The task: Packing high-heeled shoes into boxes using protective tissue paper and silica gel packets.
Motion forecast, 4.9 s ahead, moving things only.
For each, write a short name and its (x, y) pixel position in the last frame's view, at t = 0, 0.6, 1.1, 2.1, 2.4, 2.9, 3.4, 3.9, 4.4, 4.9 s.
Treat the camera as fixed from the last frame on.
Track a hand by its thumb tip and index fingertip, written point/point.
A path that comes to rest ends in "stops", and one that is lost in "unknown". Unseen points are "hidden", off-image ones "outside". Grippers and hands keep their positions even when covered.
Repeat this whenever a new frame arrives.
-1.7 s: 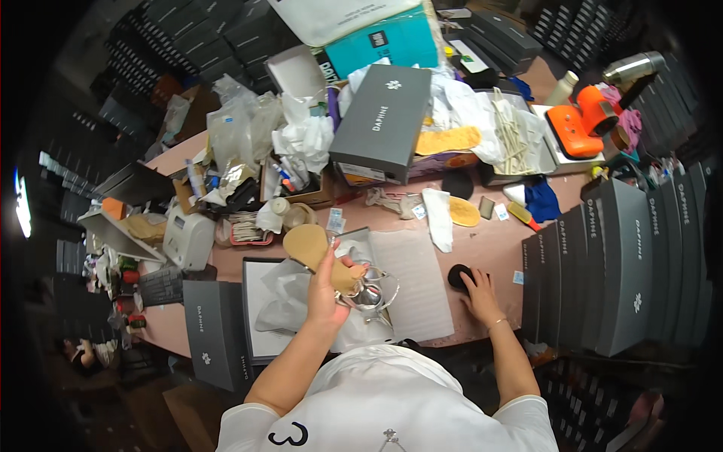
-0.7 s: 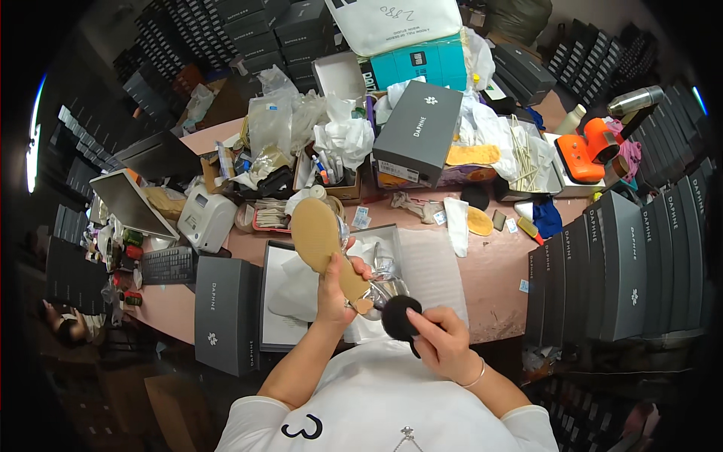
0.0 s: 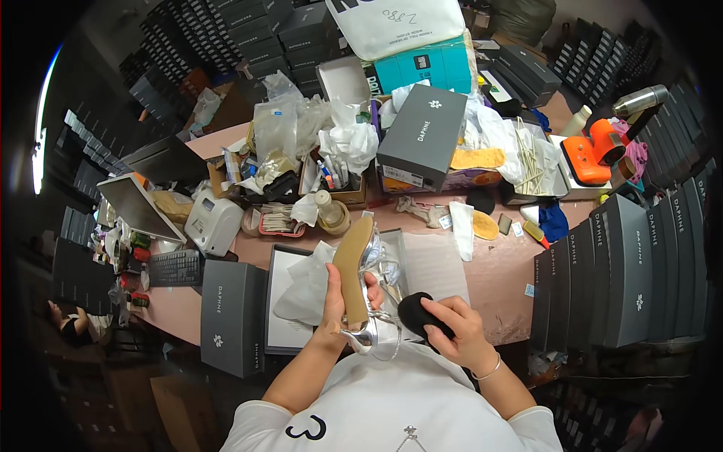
silver high-heeled sandal: (361, 282) (371, 303) (377, 289) (391, 299) (395, 301) (396, 302) (394, 289) (386, 290) (333, 297) (332, 293)
black sponge: (421, 315) (436, 250) (449, 300) (387, 324) (467, 287) (469, 288) (475, 293) stops
white wiping cloth: (462, 228) (462, 228) (462, 228) (462, 228) (462, 228) (462, 228) (462, 240) (479, 219) (344, 229) (332, 204)
left hand: (319, 263)/(368, 281) (347, 282)/(382, 310) (362, 281)/(392, 294) (388, 308)/(400, 313) (387, 293)/(404, 313) (392, 300)/(403, 307) (391, 292)/(399, 294) (382, 288)/(399, 283) (329, 300)/(342, 297) (328, 298)/(341, 297)
right hand: (428, 327)/(425, 302) (439, 267)/(433, 251) (454, 295)/(454, 283) (396, 334)/(393, 325) (470, 287)/(470, 279) (471, 280)/(476, 270) (452, 217)/(456, 209) (504, 220)/(505, 222) (340, 206)/(339, 200) (332, 212)/(329, 195)

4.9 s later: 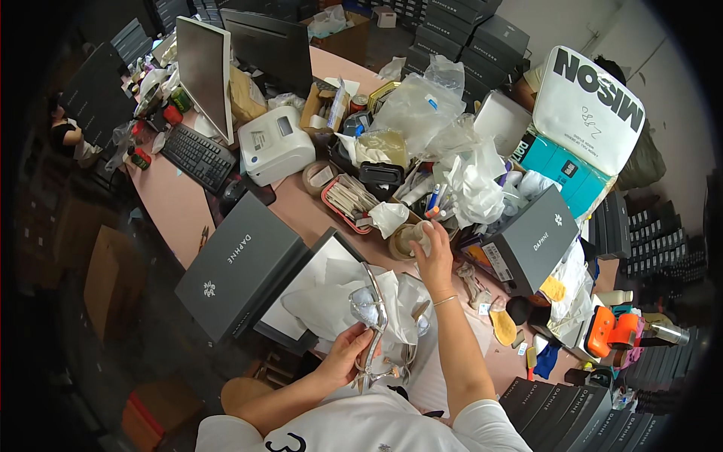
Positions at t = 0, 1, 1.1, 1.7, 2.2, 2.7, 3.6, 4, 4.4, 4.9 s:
silver high-heeled sandal: (374, 327) (365, 350) (371, 354) (408, 375) (404, 376) (406, 374) (407, 372) (409, 373) (416, 363) (417, 362)
white wiping cloth: (424, 236) (430, 262) (437, 291) (398, 379) (390, 379) (389, 379) (381, 379) (410, 383) (408, 382) (426, 391)
left hand: (369, 330)/(378, 334) (360, 344)/(382, 338) (366, 348)/(385, 345) (397, 372)/(406, 372) (394, 372)/(402, 373) (394, 371)/(403, 373) (393, 367)/(406, 363) (397, 360)/(413, 361) (406, 349)/(423, 356) (405, 349)/(418, 354)
right hand: (415, 240)/(426, 224) (436, 256)/(437, 251) (431, 319)/(431, 315) (404, 395)/(409, 390) (397, 397)/(403, 392) (399, 398)/(405, 394) (399, 396)/(405, 392) (437, 395)/(440, 389) (434, 399)/(439, 396) (384, 404)/(389, 401)

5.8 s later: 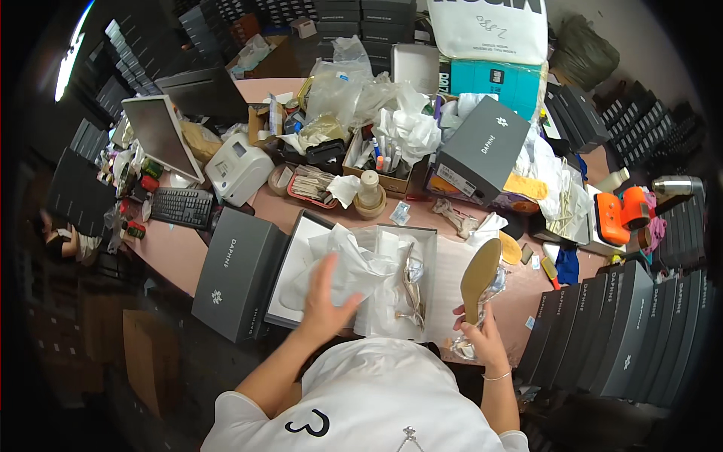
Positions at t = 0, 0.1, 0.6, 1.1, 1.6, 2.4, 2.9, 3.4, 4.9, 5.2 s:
silver high-heeled sandal: (479, 294) (476, 299) (379, 325) (402, 328) (453, 323) (509, 313) stops
silver high-heeled sandal: (412, 285) (412, 285) (412, 285) (412, 285) (412, 285) (413, 282) (470, 315) (480, 302) hidden hidden
white tissue shoe bag: (341, 266) (349, 271) (363, 274) (381, 273) (486, 332) (510, 309) stops
white tissue shoe bag: (385, 288) (385, 288) (385, 288) (385, 288) (385, 288) (385, 288) (409, 280) (374, 206) (413, 282) (399, 297)
left hand: (359, 294)/(339, 257) (344, 264)/(320, 229) (337, 267)/(346, 256) (373, 298)/(385, 279) (447, 390)/(477, 382) (416, 314)/(417, 310) (399, 253)/(394, 248) (335, 213)/(316, 214) (448, 349)/(461, 332) (439, 353)/(444, 331)
right hand: (458, 326)/(467, 292) (459, 329)/(471, 294) (400, 340)/(390, 300) (424, 320)/(387, 320) (485, 316)/(480, 306) (404, 347)/(424, 300) (464, 337)/(470, 307) (495, 327)/(470, 309) (421, 288)/(408, 281) (403, 289)/(398, 278)

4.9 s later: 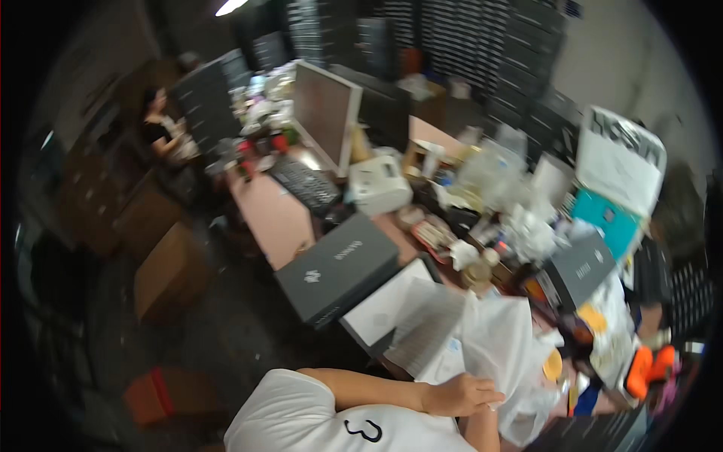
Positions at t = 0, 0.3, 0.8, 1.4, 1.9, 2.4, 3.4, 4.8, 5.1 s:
white tissue shoe bag: (531, 412) (531, 412) (531, 412) (531, 412) (531, 412) (531, 402) (423, 354) hidden hidden
white tissue shoe bag: (497, 345) (472, 358) (416, 293) (454, 343) hidden hidden hidden hidden hidden
white foam wrapping sheet: (429, 333) (429, 333) (429, 333) (468, 356) (494, 360) (489, 367) (497, 336) stops
gray DAPHNE shoebox lid: (387, 307) (387, 307) (387, 307) (387, 307) (387, 307) (387, 307) (387, 307) (403, 338) (431, 330)
left hand: (483, 413)/(502, 400) (473, 414)/(485, 398) (414, 321)/(418, 313) (396, 360)/(399, 364) (431, 375)/(431, 371) (436, 371)/(454, 345) (400, 340)/(430, 322) (402, 331)/(398, 306) (376, 308)/(382, 302)
right hand: (481, 358)/(472, 349) (468, 352)/(464, 343) (453, 381)/(449, 365) (426, 368)/(440, 359) (435, 367)/(449, 351) (543, 410)/(550, 403) (445, 401)/(453, 375) (411, 340)/(434, 324) (442, 344)/(468, 321)

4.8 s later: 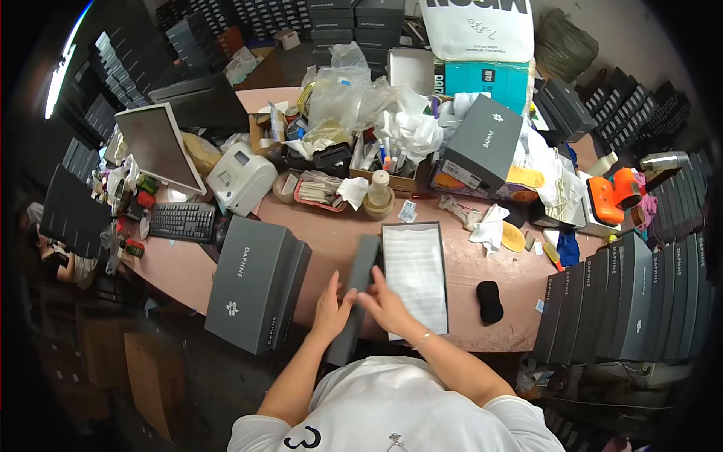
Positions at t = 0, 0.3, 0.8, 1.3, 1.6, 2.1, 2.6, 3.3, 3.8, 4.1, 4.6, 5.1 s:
shoe wrapped in white bag: hidden hidden hidden hidden hidden hidden hidden hidden (421, 273) (420, 272) (519, 295) (524, 295)
white foam wrapping sheet: hidden hidden hidden hidden hidden hidden hidden (414, 289) (458, 290) (468, 288) (470, 299) (435, 303)
gray shoebox base: (415, 280) (415, 280) (404, 288) (596, 282) (651, 282) hidden hidden hidden hidden hidden hidden hidden
gray DAPHNE shoebox lid: (354, 299) (374, 280) (407, 281) (616, 281) (670, 280) hidden hidden hidden hidden hidden hidden hidden
gray DAPHNE shoebox lid: (244, 282) (244, 282) (244, 282) (244, 282) (244, 282) (265, 286) (413, 292) (332, 282) stops
gray shoebox base: hidden hidden hidden hidden hidden (275, 289) (420, 294) (419, 295) (413, 294) stops
left hand: (349, 293)/(331, 272) (310, 288)/(314, 277) (374, 280)/(376, 284) (542, 293)/(551, 262) (490, 309)/(498, 273) (252, 293)/(249, 286) (393, 299)/(392, 300) (381, 310)/(377, 299) (439, 347)/(452, 326) (408, 343)/(416, 318) (401, 325)/(398, 321) (407, 351)/(406, 351)
right hand: (362, 297)/(374, 269) (390, 288)/(403, 249) (422, 268)/(427, 269) (631, 292)/(627, 270) (656, 309)/(663, 299) (360, 322)/(359, 302) (441, 314)/(438, 314) (438, 316)/(442, 304) (438, 330)/(432, 322) (417, 283)/(422, 254) (520, 298)/(531, 276) (375, 298)/(377, 270)

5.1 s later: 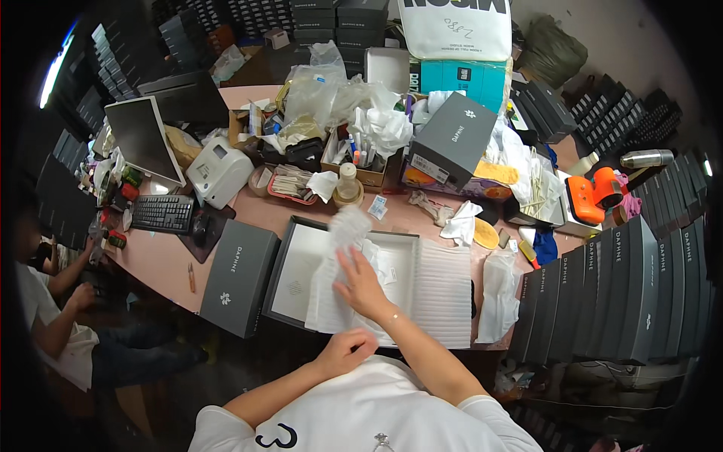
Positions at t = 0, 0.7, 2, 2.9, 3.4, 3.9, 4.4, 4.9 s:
silver high-heeled sandal: hidden hidden hidden (416, 282) (353, 276) (347, 279) (361, 303) (355, 348)
black sponge: (473, 301) (473, 301) (473, 301) (473, 301) (473, 301) (473, 301) (473, 301) (465, 283)
white tissue shoe bag: (381, 263) (381, 263) (337, 271) (278, 242) (289, 253) stops
white foam wrapping sheet: (390, 292) (394, 292) (431, 275) stops
left hand: (371, 344)/(370, 344) (348, 265)/(354, 264) (294, 248)/(314, 245) (323, 267)/(320, 251) (340, 260)/(373, 268) (349, 276)/(347, 265) (316, 260)/(324, 262) (380, 332)/(391, 318)
right hand: (341, 291)/(343, 262) (421, 320)/(422, 304) (388, 310)/(384, 289) (462, 288)/(447, 285) (377, 312)/(378, 284) (373, 306)/(390, 275) (391, 317)/(380, 309) (455, 296)/(453, 291)

